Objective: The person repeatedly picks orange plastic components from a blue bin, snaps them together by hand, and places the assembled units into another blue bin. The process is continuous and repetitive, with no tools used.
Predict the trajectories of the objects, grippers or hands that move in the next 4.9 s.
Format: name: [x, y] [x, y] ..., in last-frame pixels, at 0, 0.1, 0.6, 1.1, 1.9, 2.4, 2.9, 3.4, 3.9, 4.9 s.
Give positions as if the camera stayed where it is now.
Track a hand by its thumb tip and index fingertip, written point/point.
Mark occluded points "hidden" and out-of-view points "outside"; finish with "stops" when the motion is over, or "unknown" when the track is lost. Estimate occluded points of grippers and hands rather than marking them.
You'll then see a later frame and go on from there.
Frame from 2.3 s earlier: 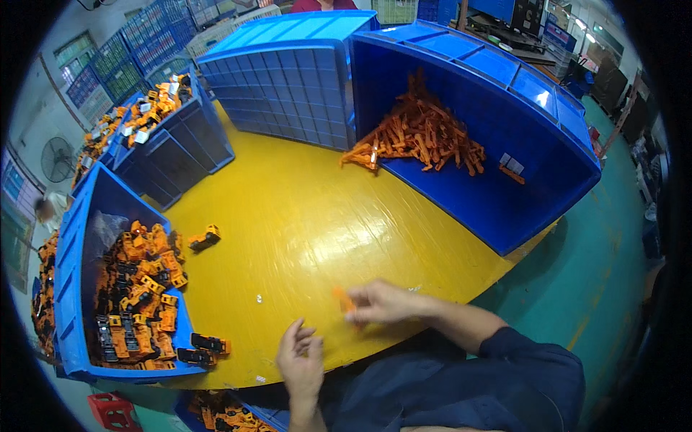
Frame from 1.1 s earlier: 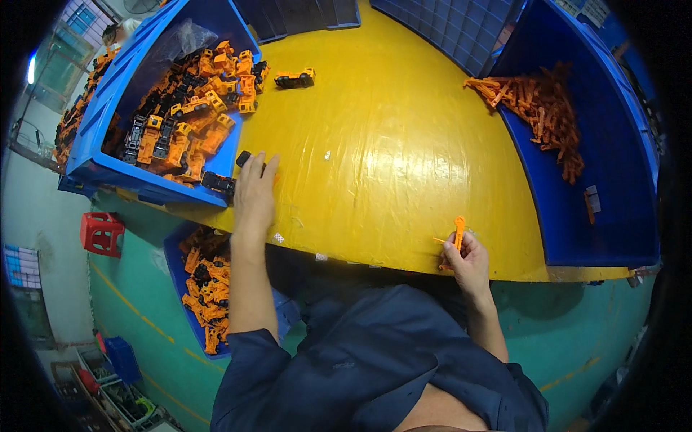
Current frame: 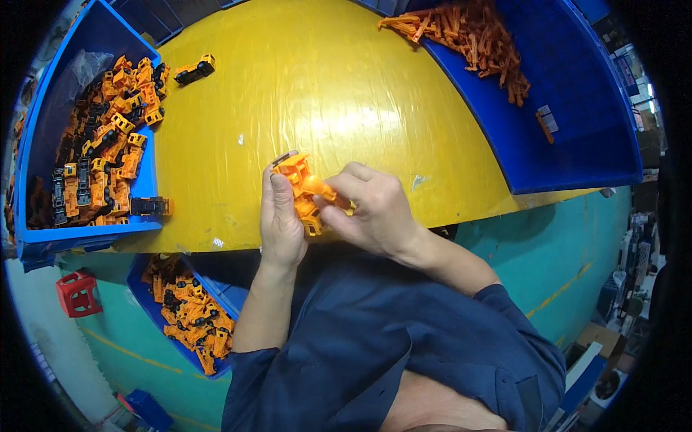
orange and black toy truck: [150, 205] [150, 205] [150, 205] [150, 205] [150, 205] [203, 190] [242, 215] [325, 181] [323, 185] [339, 173]
orange plastic crane arm: hidden hidden hidden hidden hidden hidden [414, 54] [347, 160] [356, 173] [373, 154]
left hand: [271, 175]/[296, 159] [272, 177]/[295, 162] [272, 176]/[286, 160] [281, 186]/[291, 172] [163, 207]/[135, 190] [202, 197]/[184, 177] [251, 201]/[240, 191] [343, 170]/[323, 160] [342, 190]/[326, 174] [302, 137]/[338, 130]
right hand: [323, 203]/[330, 189] [326, 201]/[335, 192] [319, 202]/[340, 204] [315, 208]/[332, 199] [328, 186]/[329, 167] [416, 64]/[419, 55] [412, 68]/[420, 65] [345, 184]/[355, 172] [350, 186]/[348, 184] [359, 168]/[366, 161]

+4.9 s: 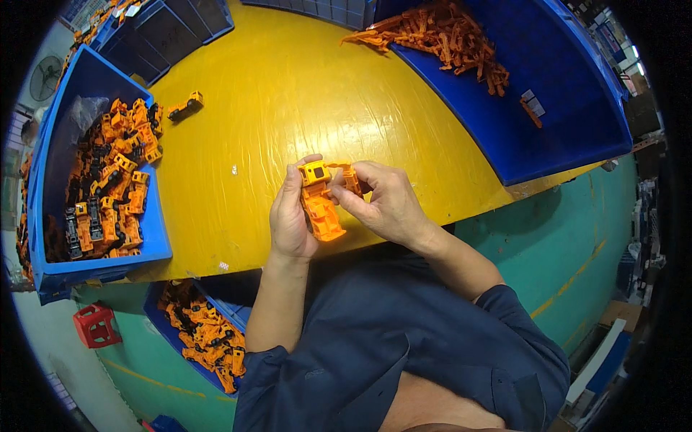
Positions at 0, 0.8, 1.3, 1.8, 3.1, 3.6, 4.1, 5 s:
orange and black toy truck: [320, 200] [357, 210] [321, 198] [307, 199] [306, 199] [309, 204] [316, 209] [317, 210]
orange plastic crane arm: [349, 178] [368, 162] [358, 177] [338, 203] [354, 177] [364, 210] [336, 190] [376, 184]
left hand: [283, 169]/[316, 158] [323, 185]/[358, 181] [315, 190]/[307, 172] [261, 173]/[305, 164] [269, 183]/[289, 170] [275, 185]/[296, 177] [278, 182]/[307, 177] [323, 184]/[314, 182]
right hand: [337, 194]/[344, 186] [352, 166]/[353, 158] [342, 184]/[340, 184] [338, 207]/[333, 193] [343, 204]/[328, 191] [368, 209]/[336, 190] [336, 202]/[337, 182] [350, 194]/[350, 187]

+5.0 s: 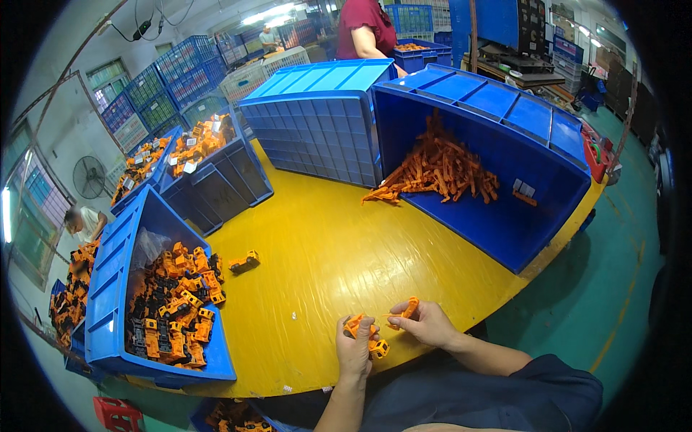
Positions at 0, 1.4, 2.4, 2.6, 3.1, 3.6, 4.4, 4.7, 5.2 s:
orange and black toy truck: [367, 336] [365, 339] [349, 331] [351, 331] [361, 330] [364, 330] [368, 332] stops
orange plastic crane arm: [409, 310] [392, 322] [371, 337] [368, 327] [377, 321] [381, 324] [376, 326] [374, 324] [380, 324]
left hand: [368, 318]/[361, 317] [339, 323]/[356, 320] [321, 320]/[343, 311] [322, 319]/[339, 310] [334, 320]/[345, 311] [337, 319]/[351, 312] [343, 318]/[356, 314] [342, 317]/[356, 311] [342, 313]/[360, 305]
right hand: [390, 321]/[389, 316] [386, 331]/[385, 326] [364, 340]/[369, 332] [369, 336]/[372, 329] [367, 331]/[372, 332] [374, 333]/[376, 323] [375, 335]/[387, 333] stops

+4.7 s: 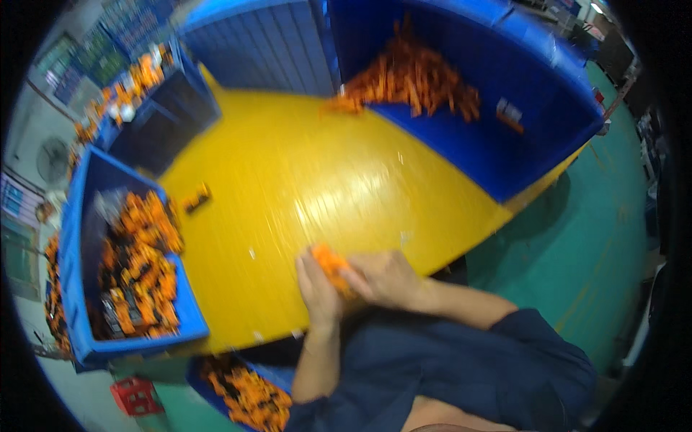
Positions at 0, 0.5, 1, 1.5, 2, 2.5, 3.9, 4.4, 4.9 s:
orange and black toy truck: [332, 270] [336, 272] [343, 276] [359, 261] [205, 381] hidden hidden hidden hidden
orange plastic crane arm: [338, 262] [346, 262] [345, 266] [354, 247] hidden hidden hidden hidden hidden
orange and black toy truck: hidden hidden hidden hidden hidden [170, 244] [271, 278] [307, 274] [322, 274]
orange plastic crane arm: hidden hidden hidden hidden hidden hidden [404, 101] [327, 260] [338, 253]
left hand: [304, 255]/[320, 246] [301, 253]/[322, 240] [319, 254]/[333, 249] [354, 252]/[346, 239] [203, 377]/[186, 384] [181, 233]/[173, 233] [285, 280]/[259, 275] [319, 262]/[307, 255] [332, 261]/[319, 258]
right hand: [344, 274]/[355, 273] [345, 272]/[359, 270] [346, 276]/[363, 276] [359, 248]/[352, 232] [361, 242]/[357, 235] [384, 254]/[379, 248] [397, 111]/[406, 101] [346, 277]/[338, 263] [339, 263]/[334, 262]

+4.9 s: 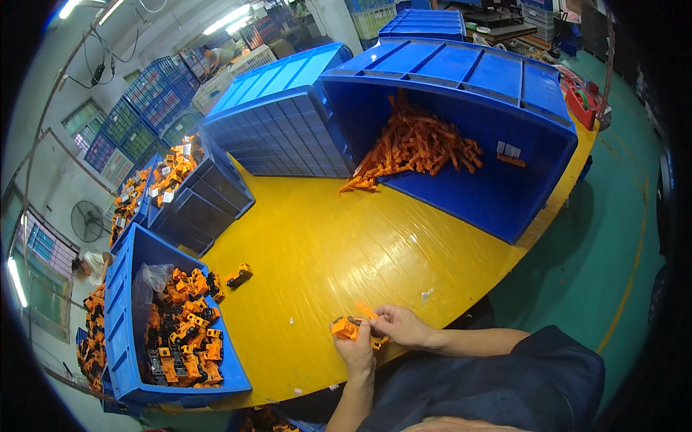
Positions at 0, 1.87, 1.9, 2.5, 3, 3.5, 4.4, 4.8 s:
orange plastic crane arm: [370, 313] [374, 312] [373, 312] [369, 324] [360, 321] [363, 327] hidden hidden
left hand: [364, 321]/[352, 319] [323, 319]/[346, 307] [322, 319]/[346, 307] [325, 325]/[340, 306] [326, 327]/[332, 308] [333, 325]/[339, 314] [282, 367]/[267, 361] [251, 278]/[245, 272]
right hand: [370, 322]/[367, 321] [369, 321]/[364, 313] [369, 322]/[363, 312] [364, 331]/[366, 321] [364, 331]/[378, 327] [366, 332]/[375, 320] [403, 306]/[401, 302] [412, 309]/[411, 303]

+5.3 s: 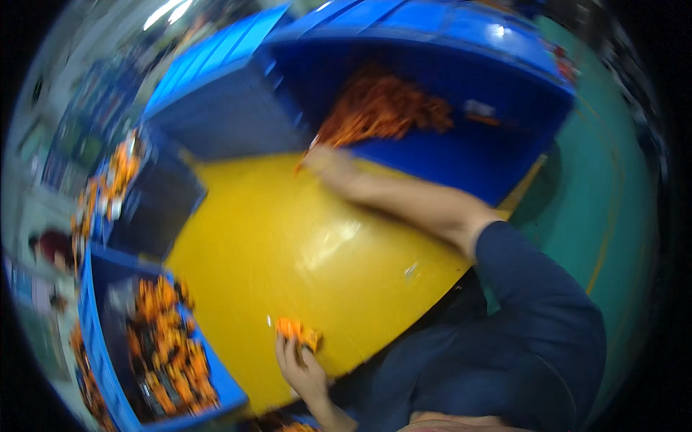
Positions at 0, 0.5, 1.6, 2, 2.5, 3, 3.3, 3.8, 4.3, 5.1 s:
orange and black toy truck: [298, 334] [298, 340] [323, 335] [353, 318] [369, 318] [380, 332] [376, 329] [344, 333] [353, 309] [352, 329]
orange plastic crane arm: hidden [311, 216] [381, 188] [342, 293] [353, 289] [365, 298] [376, 293] [367, 294] [378, 256] [368, 291]
left hand: [303, 352]/[294, 340] [312, 333]/[277, 334] [327, 336]/[304, 323] [350, 305]/[346, 299] [353, 298]/[356, 295] [374, 311]/[370, 312] [371, 311]/[371, 312] [312, 326]/[328, 305] [369, 316]/[340, 310] [366, 312]/[341, 298]
right hand: [303, 175]/[302, 170] [327, 211]/[331, 211] [393, 195]/[396, 185] [358, 302]/[360, 289] [371, 300]/[376, 288] [377, 311]/[373, 299] [379, 303]/[377, 300] [364, 309]/[357, 307] [369, 265]/[365, 267] [361, 305]/[359, 303]

